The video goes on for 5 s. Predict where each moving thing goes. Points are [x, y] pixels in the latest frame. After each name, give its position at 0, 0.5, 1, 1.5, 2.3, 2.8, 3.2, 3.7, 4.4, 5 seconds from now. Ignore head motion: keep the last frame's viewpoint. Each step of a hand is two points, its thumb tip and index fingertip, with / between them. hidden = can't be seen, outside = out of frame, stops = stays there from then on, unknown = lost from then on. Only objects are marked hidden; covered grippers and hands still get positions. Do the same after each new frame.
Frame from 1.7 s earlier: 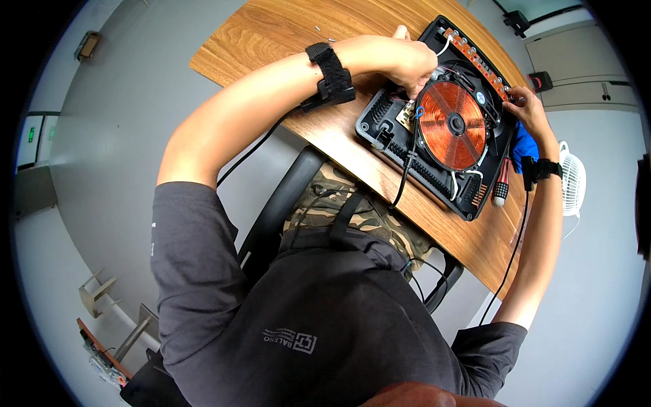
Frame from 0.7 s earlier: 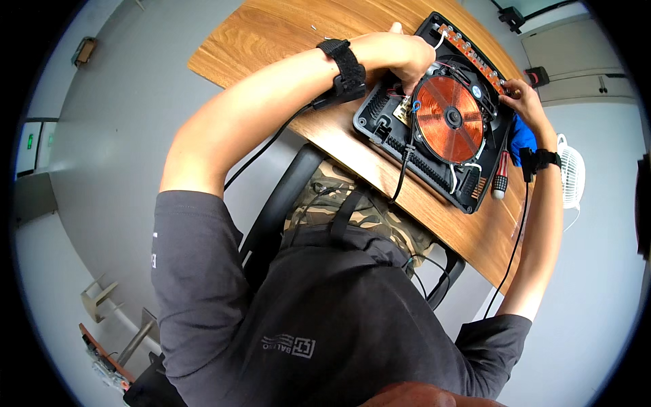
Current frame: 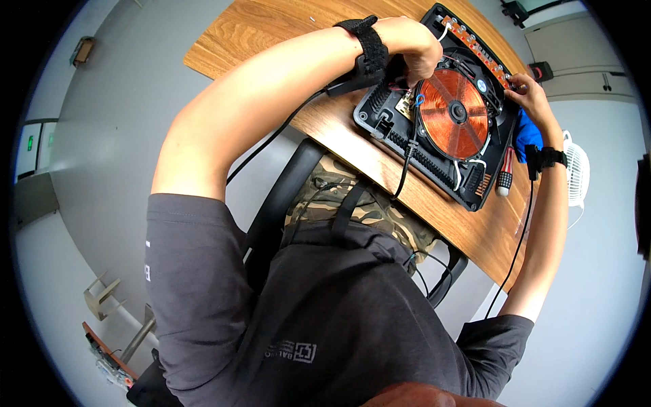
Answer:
left hand: [409, 81]/[406, 73] [402, 85]/[397, 78] [399, 83]/[395, 75] [409, 76]/[406, 70] [399, 91]/[396, 73] [398, 88]/[396, 70] [404, 75]/[399, 67] [408, 80]/[398, 72] [417, 81]/[409, 73] [398, 78]/[383, 72]

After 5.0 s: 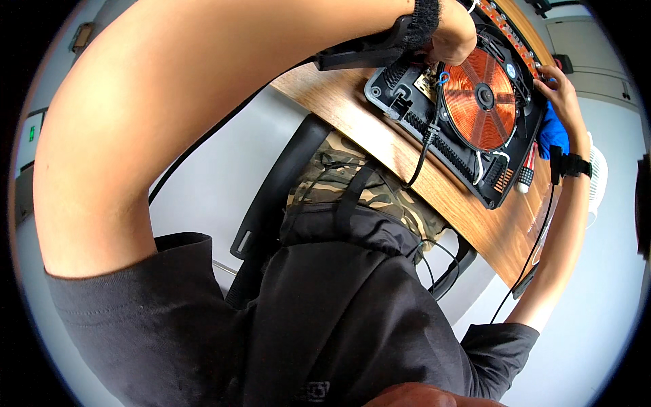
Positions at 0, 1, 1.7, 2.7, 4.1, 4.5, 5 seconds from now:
red-handled screwdriver: [529, 163] [529, 163] [529, 163] [529, 163] [563, 164] [592, 146] [584, 142]
white ribbon cable with connector: [471, 10] [503, 58] stops
left hand: [418, 53]/[401, 45] outside outside outside outside [533, 58]/[530, 54] [541, 66]/[537, 60]
right hand: [536, 81]/[538, 69] [526, 82]/[530, 69] [528, 93]/[535, 70] [524, 83]/[526, 66] [556, 171]/[560, 169] [589, 163]/[593, 146] [582, 159]/[588, 141]

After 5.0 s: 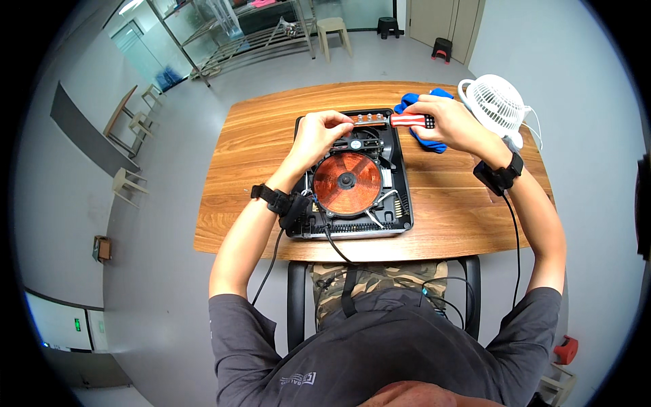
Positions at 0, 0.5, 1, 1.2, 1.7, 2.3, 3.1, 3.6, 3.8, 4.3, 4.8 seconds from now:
red-handled screwdriver: [406, 120] [407, 122] [409, 124] [406, 124] [406, 102] [400, 100] [397, 101] [392, 97] [387, 95] stops
small metal screw: [354, 124] [357, 126] [358, 129] [361, 131] [384, 118] [385, 120] [384, 120] hidden hidden hidden hidden
left hand: [349, 126]/[349, 123] [352, 127]/[354, 124] [352, 130]/[355, 129] [357, 137]/[358, 127] [352, 131]/[358, 125] stops
right hand: [419, 128]/[411, 113] [418, 129]/[411, 115] [418, 133]/[411, 119] [419, 131]/[412, 118] [421, 103]/[416, 94] [413, 98]/[407, 90] [409, 99]/[405, 92] [395, 99]/[393, 79] [381, 89]/[382, 67] [367, 78]/[377, 69] [371, 81]/[379, 69]

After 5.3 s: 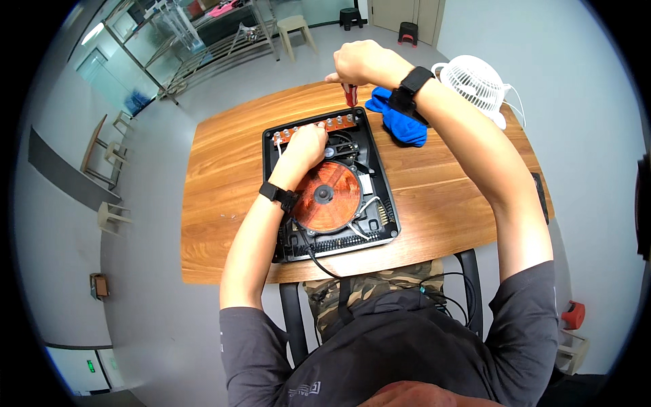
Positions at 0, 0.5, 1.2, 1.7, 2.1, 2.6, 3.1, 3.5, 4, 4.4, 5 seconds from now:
left hand: [317, 138]/[320, 133] [317, 137]/[320, 132] [318, 138]/[320, 131] [317, 139]/[321, 131] [318, 138]/[320, 130] [315, 140]/[319, 132] [316, 138]/[320, 131] [316, 139]/[321, 131] [278, 141]/[282, 138] [235, 214]/[235, 208] [244, 210]/[243, 210]
right hand: [338, 79]/[353, 77] [337, 79]/[351, 73] [336, 79]/[346, 73] [335, 87]/[343, 76] [333, 81]/[353, 77] [348, 79]/[354, 78] [345, 80]/[353, 80] [343, 91]/[356, 91] [346, 92]/[362, 96] [348, 87]/[367, 90] [346, 92]/[358, 95]

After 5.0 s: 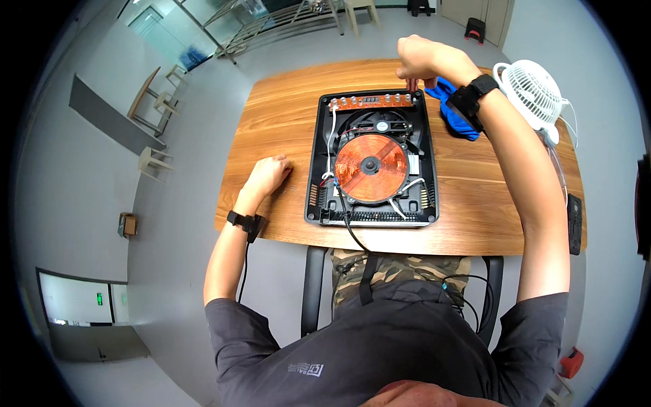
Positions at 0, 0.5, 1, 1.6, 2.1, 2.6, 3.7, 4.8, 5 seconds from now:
red-handled screwdriver: [412, 83] [409, 76] [379, 87] [368, 93] [370, 97] [374, 98] [431, 69] [424, 77] [420, 78]
small metal screw: hidden hidden [358, 121] [354, 122] [357, 127] [362, 128] [399, 100] [393, 106] [392, 108]
left hand: [288, 170]/[287, 169] [323, 128]/[318, 127] [354, 120]/[352, 117] [353, 125]/[353, 122] [355, 129]/[355, 126] [361, 129]/[359, 127] [397, 100]/[400, 98] [389, 110]/[393, 105] [390, 111]/[394, 105]
right hand: [406, 71]/[418, 76] [407, 61]/[418, 72] [373, 72]/[393, 74] [362, 79]/[380, 80] [363, 81]/[381, 81] [367, 82]/[385, 83] [428, 51]/[441, 60] [425, 61]/[439, 68] [419, 63]/[435, 70]

